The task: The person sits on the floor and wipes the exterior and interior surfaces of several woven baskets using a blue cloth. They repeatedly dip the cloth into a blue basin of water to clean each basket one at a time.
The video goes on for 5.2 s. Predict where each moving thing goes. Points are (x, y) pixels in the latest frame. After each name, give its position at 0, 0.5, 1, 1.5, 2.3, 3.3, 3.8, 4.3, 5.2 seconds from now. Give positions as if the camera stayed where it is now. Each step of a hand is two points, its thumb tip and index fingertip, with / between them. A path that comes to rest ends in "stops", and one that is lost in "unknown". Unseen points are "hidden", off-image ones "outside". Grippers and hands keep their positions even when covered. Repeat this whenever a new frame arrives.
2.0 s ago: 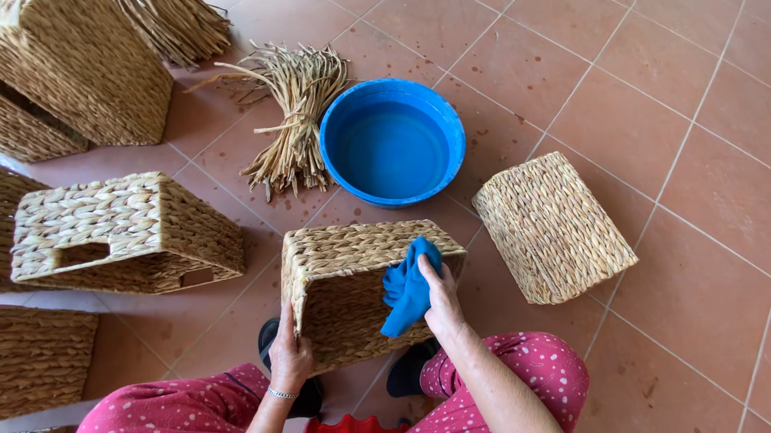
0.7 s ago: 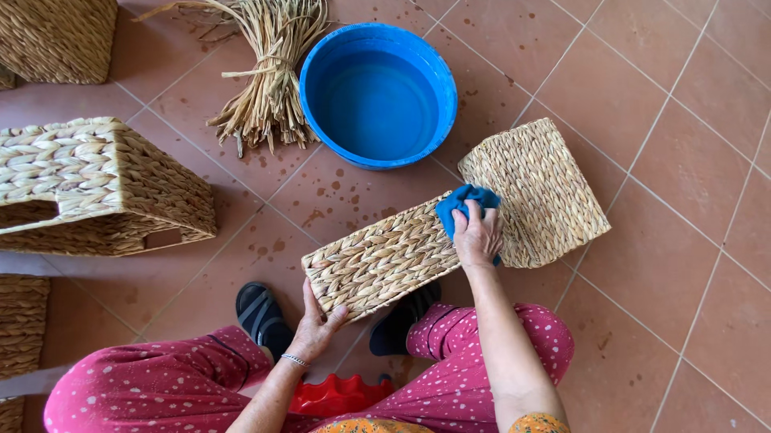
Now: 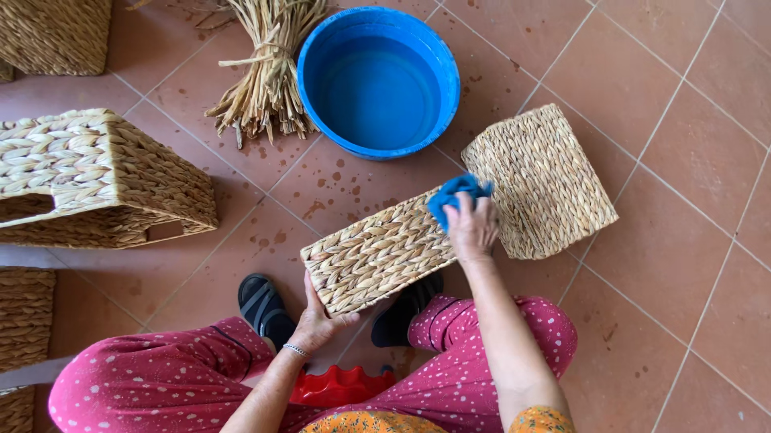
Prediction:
blue cloth: (457, 198) (334, 258) (373, 232) (462, 196) (496, 241) (445, 208) (340, 227) (364, 256) (351, 273)
rectangular woven basket: (385, 253) (391, 241) (396, 246) (391, 246) (388, 236) (388, 254) (399, 251) stops
left hand: (354, 315)/(305, 267) (352, 310)/(303, 264) (357, 314)/(308, 265) (354, 312)/(308, 262) (322, 282)/(296, 257) (337, 280)/(315, 264) (352, 303)/(319, 274) (335, 277)/(325, 261) (328, 271)/(325, 256)
right hand: (436, 209)/(447, 199) (334, 287)/(338, 269) (361, 255)/(367, 243) (460, 199)/(471, 188) (493, 209)/(495, 210) (434, 213)/(445, 199) (344, 240)/(346, 241) (360, 279)/(363, 266) (354, 297)/(358, 280)

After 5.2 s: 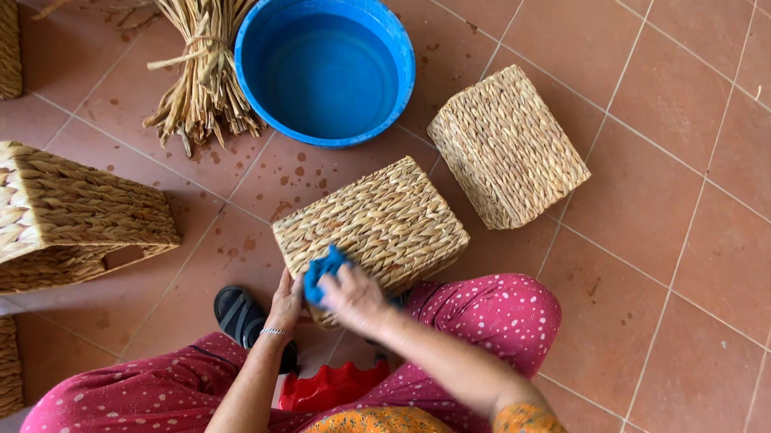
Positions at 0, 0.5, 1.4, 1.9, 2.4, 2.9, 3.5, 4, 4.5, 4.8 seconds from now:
blue cloth: (323, 273) (325, 229) (337, 284) (454, 225) (523, 219) (602, 227) (592, 219) (613, 242) (556, 129) (356, 142)
rectangular woven basket: (371, 237) (368, 239) (377, 234) (384, 243) (508, 163) outside outside (508, 148) stops
woven basket with handle slots: (60, 219) (60, 219) (60, 219) (60, 219) (60, 219) (60, 219) (60, 219) (60, 219) (60, 219) outside
left hand: (301, 273)/(297, 258) (305, 274)/(300, 259) (307, 265)/(302, 255) (321, 275)/(301, 268) (358, 237)/(330, 188) (516, 67)/(501, 43) (502, 82)/(487, 58) (426, 154)/(421, 139) (145, 186)/(161, 191) (57, 217)/(46, 234)
right hand: (329, 297)/(331, 280) (323, 247)/(322, 231) (347, 312)/(341, 296) (442, 206)/(465, 178) (526, 208)/(526, 183) (638, 213)/(623, 201) (623, 208)/(610, 200) (622, 216)/(608, 208) (527, 98)/(498, 71) (401, 121)/(368, 92)

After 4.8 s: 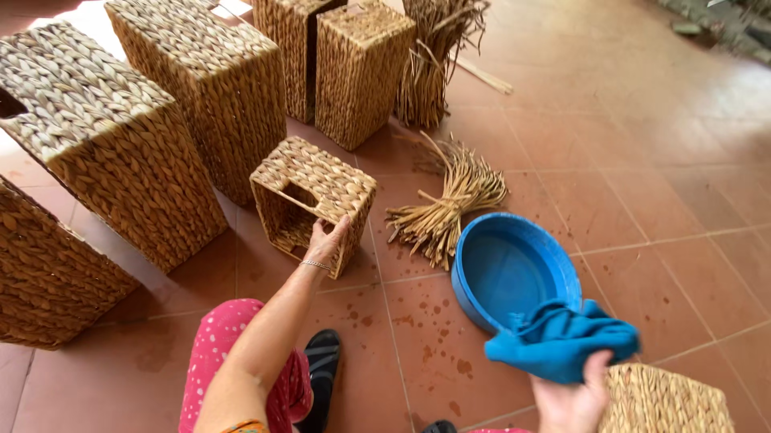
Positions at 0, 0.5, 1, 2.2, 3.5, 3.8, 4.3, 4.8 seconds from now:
blue cloth: (560, 340) (503, 321) (392, 313) (405, 328) (398, 339) (487, 273) (402, 343) (423, 312)
woven basket with handle slots: (313, 204) (378, 253) (420, 300) (428, 300) (429, 307) (433, 327) (438, 309) (434, 313)
left hand: (347, 221)/(324, 218) (379, 280)/(382, 271) (381, 296)/(388, 303) (377, 297)/(385, 315) (379, 299)/(388, 313) (396, 315)/(402, 325) (386, 304)/(388, 320) (378, 296)/(395, 316)
right hand: (610, 357)/(589, 323) (516, 313)/(530, 295) (392, 344)/(393, 313) (393, 367)/(397, 337) (401, 367)/(395, 349) (483, 279)/(491, 273) (412, 367)/(410, 353) (406, 337)/(409, 326)

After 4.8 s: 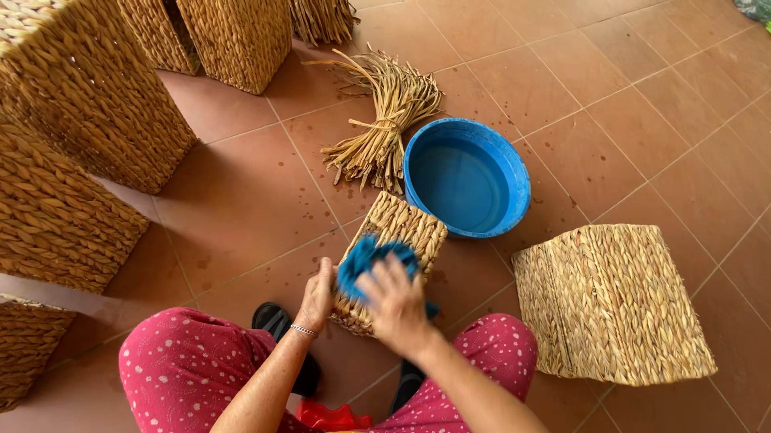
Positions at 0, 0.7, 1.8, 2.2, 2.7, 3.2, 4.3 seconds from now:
blue cloth: (371, 265) (361, 256) (399, 240) (447, 263) (427, 296) (407, 281) (447, 259)
woven basket with handle slots: (388, 259) (388, 258) (387, 276) (388, 307) (369, 340) (397, 310) (376, 314)
left hand: (323, 261)/(349, 274) (315, 258)/(340, 265) (344, 277)/(356, 283) (345, 298)/(347, 302) (375, 263)/(359, 276) (353, 276)/(355, 285) (328, 277)/(326, 292)
right hand: (361, 295)/(360, 284) (349, 289)/(349, 271) (411, 252)/(400, 250) (442, 257)/(449, 240) (429, 298)/(433, 279) (405, 307)/(416, 286) (439, 267)/(449, 253)

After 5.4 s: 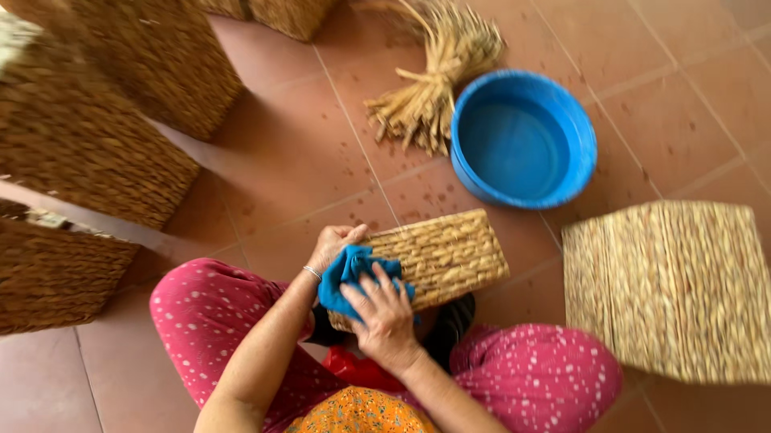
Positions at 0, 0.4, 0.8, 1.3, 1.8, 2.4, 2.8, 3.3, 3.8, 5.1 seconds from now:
blue cloth: (354, 278) (491, 237) (371, 263) (451, 244) (499, 240) (444, 256) (428, 255) (498, 233) (384, 271) (512, 270)
woven basket with handle slots: (416, 267) (408, 272) (427, 265) (419, 271) (416, 266) (425, 268) (424, 269) (413, 274) (432, 266) (425, 273)
left hand: (363, 229)/(363, 244) (356, 220)/(362, 245) (347, 215)/(367, 242) (363, 229)/(362, 243) (369, 229)/(367, 242) (371, 230)/(367, 244) (361, 224)/(364, 240) (365, 220)/(357, 249) (362, 219)/(365, 244) (383, 238)/(378, 239)
right hand: (353, 316)/(349, 287) (477, 253)/(484, 243) (365, 300)/(368, 272) (431, 266)/(438, 251) (485, 255)/(499, 242) (440, 284)/(450, 262) (413, 282)/(421, 260) (489, 234)/(500, 223) (384, 301)/(385, 280) (524, 256)/(526, 256)

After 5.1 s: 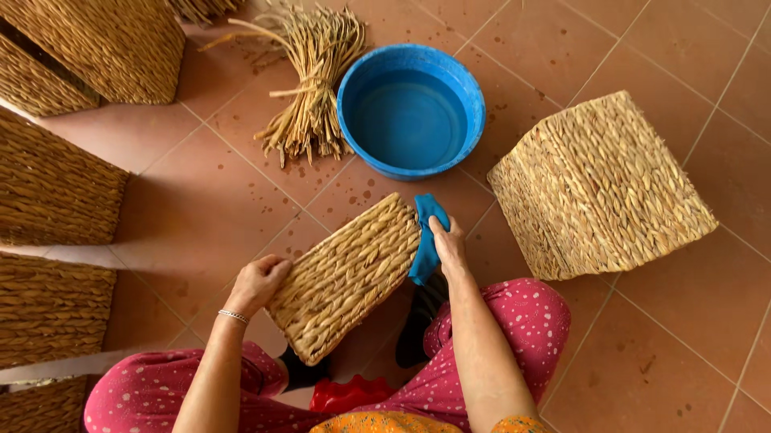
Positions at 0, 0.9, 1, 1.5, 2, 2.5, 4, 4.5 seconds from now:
blue cloth: (428, 235) (397, 268) (374, 274) (330, 275) (386, 178) (332, 230) (373, 213) (330, 315)
woven basket with handle slots: (346, 277) (394, 225) (385, 224) (370, 234) (357, 252) (354, 247) (359, 259) (357, 248)
left hand: (287, 264)/(286, 265) (333, 259)/(329, 244) (323, 267)/(335, 250) (316, 249)/(328, 261) (312, 249)/(321, 266) (295, 246)/(309, 266) (315, 252)/(325, 279) (296, 252)/(314, 260)
right hand: (431, 218)/(436, 216) (393, 296)/(406, 271) (372, 305)/(378, 276) (332, 324)/(328, 286) (380, 193)/(396, 164) (336, 257)/(335, 229) (378, 232)/(381, 206) (337, 356)/(317, 338)

